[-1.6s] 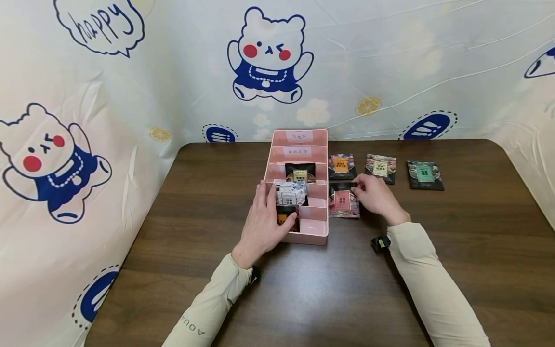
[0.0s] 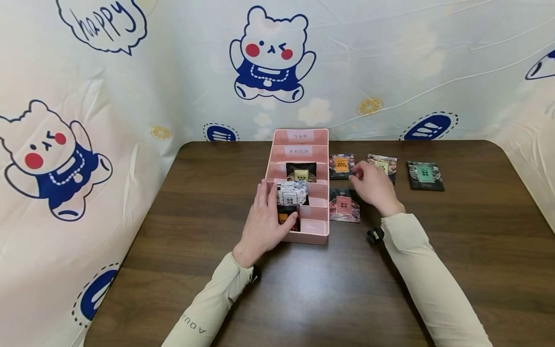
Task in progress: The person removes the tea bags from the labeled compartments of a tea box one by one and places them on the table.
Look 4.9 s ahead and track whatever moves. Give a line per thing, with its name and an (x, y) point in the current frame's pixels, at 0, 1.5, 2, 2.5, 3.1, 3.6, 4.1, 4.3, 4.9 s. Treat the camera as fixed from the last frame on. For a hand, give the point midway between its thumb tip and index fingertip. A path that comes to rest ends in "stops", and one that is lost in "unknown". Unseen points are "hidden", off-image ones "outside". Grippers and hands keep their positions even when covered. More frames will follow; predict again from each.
pale-yellow-label tea bag: (302, 174) (297, 177) (296, 176) (299, 178) (307, 175) (311, 170) (321, 165) (332, 168) (361, 174)
right hand: (345, 175) (304, 175) (300, 175) (304, 174) (312, 168) (317, 158) (330, 154) (341, 156) (373, 159)

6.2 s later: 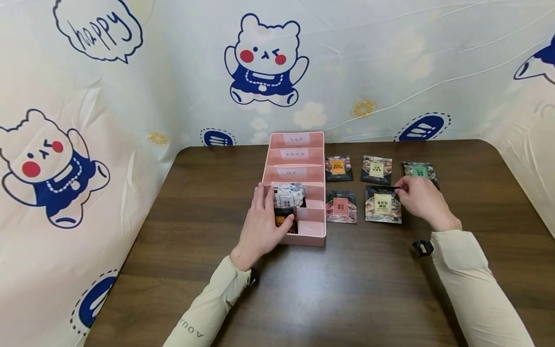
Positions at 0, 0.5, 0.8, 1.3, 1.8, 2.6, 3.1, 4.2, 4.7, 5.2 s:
right hand: (389, 189) (389, 193) (389, 195) (387, 196) (382, 191) (320, 184) (295, 188) (288, 197) (293, 195) (302, 187)

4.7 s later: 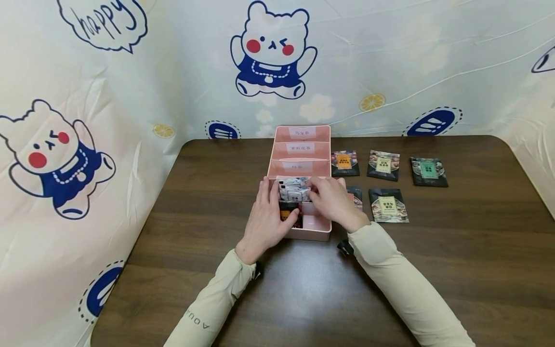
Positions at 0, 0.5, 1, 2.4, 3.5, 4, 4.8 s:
white and black tea bag: (296, 192) (304, 189) (313, 178) (411, 196) (437, 209) stops
right hand: (298, 190) (308, 182) (323, 172) (423, 179) (448, 196) stops

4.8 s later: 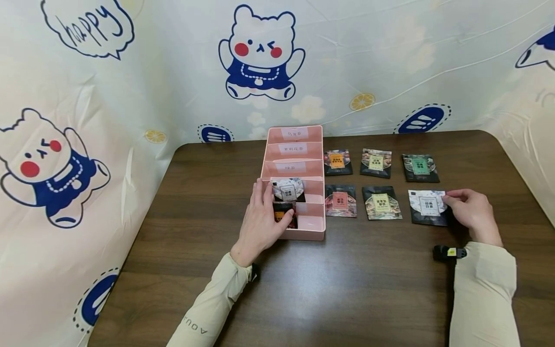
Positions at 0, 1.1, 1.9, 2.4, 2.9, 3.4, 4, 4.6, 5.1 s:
white and black tea bag: (288, 190) (288, 190) (288, 190) (288, 191) (287, 192) (289, 194) (290, 193) (296, 190) (300, 179)
right hand: (440, 195) (404, 174) (297, 184) (293, 181) (291, 185) (292, 193) (293, 191) (298, 183) (304, 173)

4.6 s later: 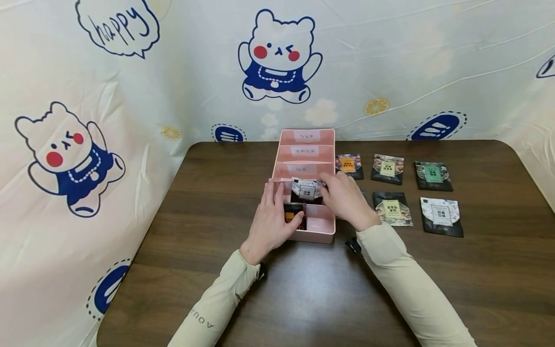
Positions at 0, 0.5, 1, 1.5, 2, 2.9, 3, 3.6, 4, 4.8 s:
white and black tea bag: (307, 191) (312, 180) (324, 173) (341, 173) (356, 182) (364, 221) (362, 230) (356, 242) (355, 246) (352, 248)
right hand: (310, 185) (316, 175) (331, 163) (350, 164) (363, 174) (369, 212) (367, 220) (360, 233) stops

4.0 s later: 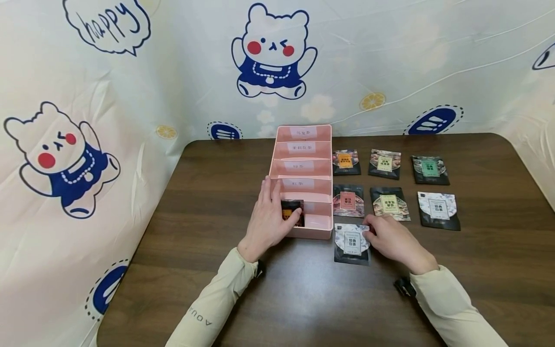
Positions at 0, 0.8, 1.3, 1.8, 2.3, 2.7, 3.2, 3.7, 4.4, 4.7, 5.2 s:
white and black tea bag: (351, 243) (347, 246) (336, 253) stops
pink-label tea bag: hidden hidden hidden hidden hidden hidden (288, 204) (292, 206) (303, 204) (307, 199) (316, 190)
right hand: (356, 230) (354, 230) (338, 208) (304, 203) (294, 204) (294, 204) (293, 208) (295, 205) (309, 194) (316, 188) (329, 177)

